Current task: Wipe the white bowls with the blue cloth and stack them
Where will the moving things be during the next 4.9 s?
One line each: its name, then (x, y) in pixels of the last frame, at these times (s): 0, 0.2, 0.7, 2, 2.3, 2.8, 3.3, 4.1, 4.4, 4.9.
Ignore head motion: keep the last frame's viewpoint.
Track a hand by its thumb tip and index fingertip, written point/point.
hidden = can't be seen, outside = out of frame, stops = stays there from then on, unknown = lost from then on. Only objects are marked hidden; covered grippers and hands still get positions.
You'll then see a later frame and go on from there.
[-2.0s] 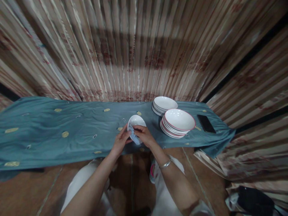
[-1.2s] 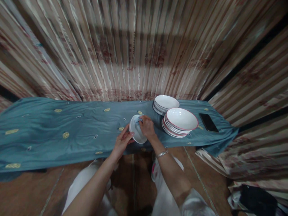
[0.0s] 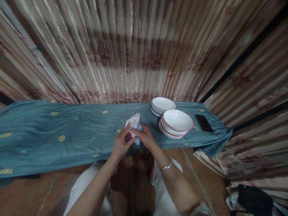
white bowl with red flower pattern: (133, 125) (135, 124) (134, 130) (131, 127) (127, 131) (130, 132) (128, 131) (128, 131) (128, 131) (131, 129)
light blue wiping cloth: (139, 134) (142, 134) (149, 135) (125, 124) (127, 121) (138, 120) (127, 123) (135, 122) (139, 126) (142, 119)
left hand: (136, 139)/(132, 127) (136, 140)/(131, 126) (119, 127)/(122, 129) (116, 128)/(120, 128) (116, 127)/(123, 126) (118, 128)/(123, 128) (120, 129)/(123, 128) (117, 128)/(122, 127) (115, 128)/(121, 127) (119, 129)/(124, 128)
right hand: (131, 130)/(131, 127) (136, 126)/(136, 127) (146, 121)/(143, 124) (118, 141)/(114, 135) (127, 130)/(123, 123) (140, 122)/(136, 117) (127, 132)/(123, 123) (139, 124)/(135, 118) (140, 124)/(138, 121) (144, 117)/(142, 120)

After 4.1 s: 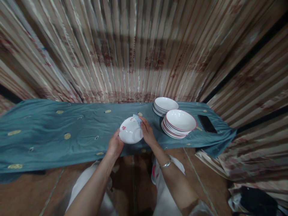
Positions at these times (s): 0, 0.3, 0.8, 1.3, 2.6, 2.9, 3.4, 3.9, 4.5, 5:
white bowl with red flower pattern: (131, 130) (131, 130) (135, 128) (137, 130) (124, 130) (123, 131) (123, 129) (119, 127) (121, 123) (126, 126)
light blue wiping cloth: (138, 121) (142, 125) (145, 118) (142, 114) (130, 120) (133, 123) (134, 125) (125, 132) (120, 130) (123, 120)
left hand: (121, 127)/(125, 126) (119, 127)/(125, 126) (123, 127)/(127, 127) (129, 130)/(129, 130) (115, 128)/(118, 128) (114, 129)/(117, 128) (112, 128)/(117, 124) (109, 126)/(115, 122) (112, 125)/(115, 125) (117, 126)/(122, 127)
right hand: (142, 123)/(138, 117) (143, 123)/(141, 120) (147, 116)/(145, 119) (145, 113)/(143, 117) (134, 121)/(131, 116) (136, 122)/(133, 118) (136, 126)/(136, 121) (124, 141)/(129, 128) (120, 140)/(113, 131) (124, 127)/(123, 116)

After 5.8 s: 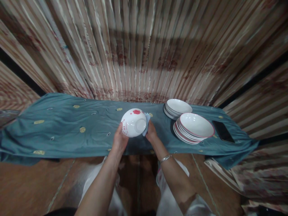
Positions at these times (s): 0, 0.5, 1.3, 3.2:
white bowl with red flower pattern: (134, 122) (126, 122) (129, 120) (130, 122)
light blue wiping cloth: (147, 123) (136, 132) (130, 126) (140, 131)
left hand: (122, 121)/(127, 118) (116, 122)/(122, 116) (122, 121)/(126, 120) (119, 122)/(124, 116)
right hand: (147, 116)/(142, 117) (137, 126)/(133, 125) (133, 135)/(132, 123) (141, 123)/(137, 123)

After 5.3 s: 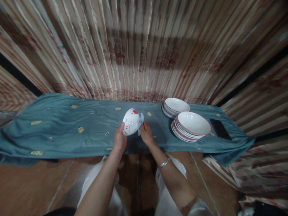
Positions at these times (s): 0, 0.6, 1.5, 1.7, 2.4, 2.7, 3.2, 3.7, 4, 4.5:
white bowl with red flower pattern: (131, 122) (128, 123) (131, 123) (130, 123) (132, 122) (136, 122) (139, 124) (138, 122) (135, 121) (131, 119)
light blue wiping cloth: (141, 122) (137, 122) (139, 121) (139, 121) (136, 127) (135, 126) (144, 115) (149, 117) (147, 122) (136, 132)
left hand: (124, 122)/(128, 122) (120, 122)/(125, 117) (122, 122)/(128, 117) (122, 122)/(127, 117) (123, 121)/(128, 117) (129, 123)/(132, 122) (134, 124)/(136, 125) (128, 121)/(132, 121) (125, 120)/(130, 118) (124, 120)/(128, 119)
right hand: (142, 123)/(140, 117) (136, 128)/(139, 120) (137, 126)/(139, 118) (137, 127)/(140, 120) (137, 132)/(136, 122) (136, 130)/(134, 118) (144, 117)/(141, 111) (149, 114)/(144, 114) (146, 115)/(142, 117) (136, 126)/(131, 126)

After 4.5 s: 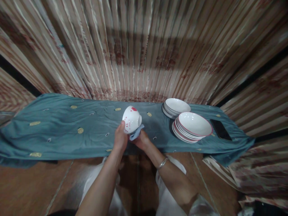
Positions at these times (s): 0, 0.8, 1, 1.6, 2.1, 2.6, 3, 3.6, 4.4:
white bowl with red flower pattern: (132, 119) (134, 124) (136, 126) (139, 128) (138, 129) (142, 129) (143, 130) stops
light blue wiping cloth: (137, 133) (143, 133) (150, 129) (151, 129) (150, 125) (148, 123) (144, 120) (134, 126) (146, 128)
left hand: (125, 120)/(129, 120) (139, 128)/(138, 133) (144, 134)/(142, 137) (140, 135)/(142, 129) (127, 131)/(127, 128) (133, 129)/(131, 124) (135, 130)/(133, 124) stops
right hand: (136, 126)/(131, 127) (144, 125)/(141, 131) (151, 123)/(150, 131) (151, 126)/(152, 130) (151, 125)/(153, 123) (150, 122)/(149, 121) (144, 118)/(143, 117) (136, 132)/(131, 124) (149, 131)/(146, 130)

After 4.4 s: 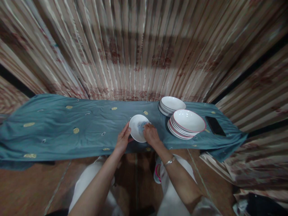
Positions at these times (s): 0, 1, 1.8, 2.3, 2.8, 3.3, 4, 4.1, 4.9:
white bowl with red flower pattern: (140, 128) (139, 127) (141, 129) (141, 128) (140, 127) (138, 126) (147, 121) (148, 121) (184, 113)
light blue wiping cloth: (143, 127) (135, 135) (145, 127) (134, 125) (137, 136) (153, 139) (165, 141) (165, 141) (202, 139)
left hand: (131, 127)/(130, 122) (127, 126)/(130, 122) (133, 129)/(132, 123) (132, 129)/(130, 123) (132, 129)/(130, 123) (129, 127)/(127, 124) (136, 124)/(134, 120) (138, 124)/(135, 120) (169, 114)/(166, 109)
right hand: (146, 129)/(143, 129) (133, 134)/(130, 132) (148, 129)/(145, 128) (134, 127)/(133, 125) (138, 139)/(136, 139) (152, 138)/(149, 135) (162, 138)/(157, 124) (163, 137)/(159, 122) (199, 131)/(196, 115)

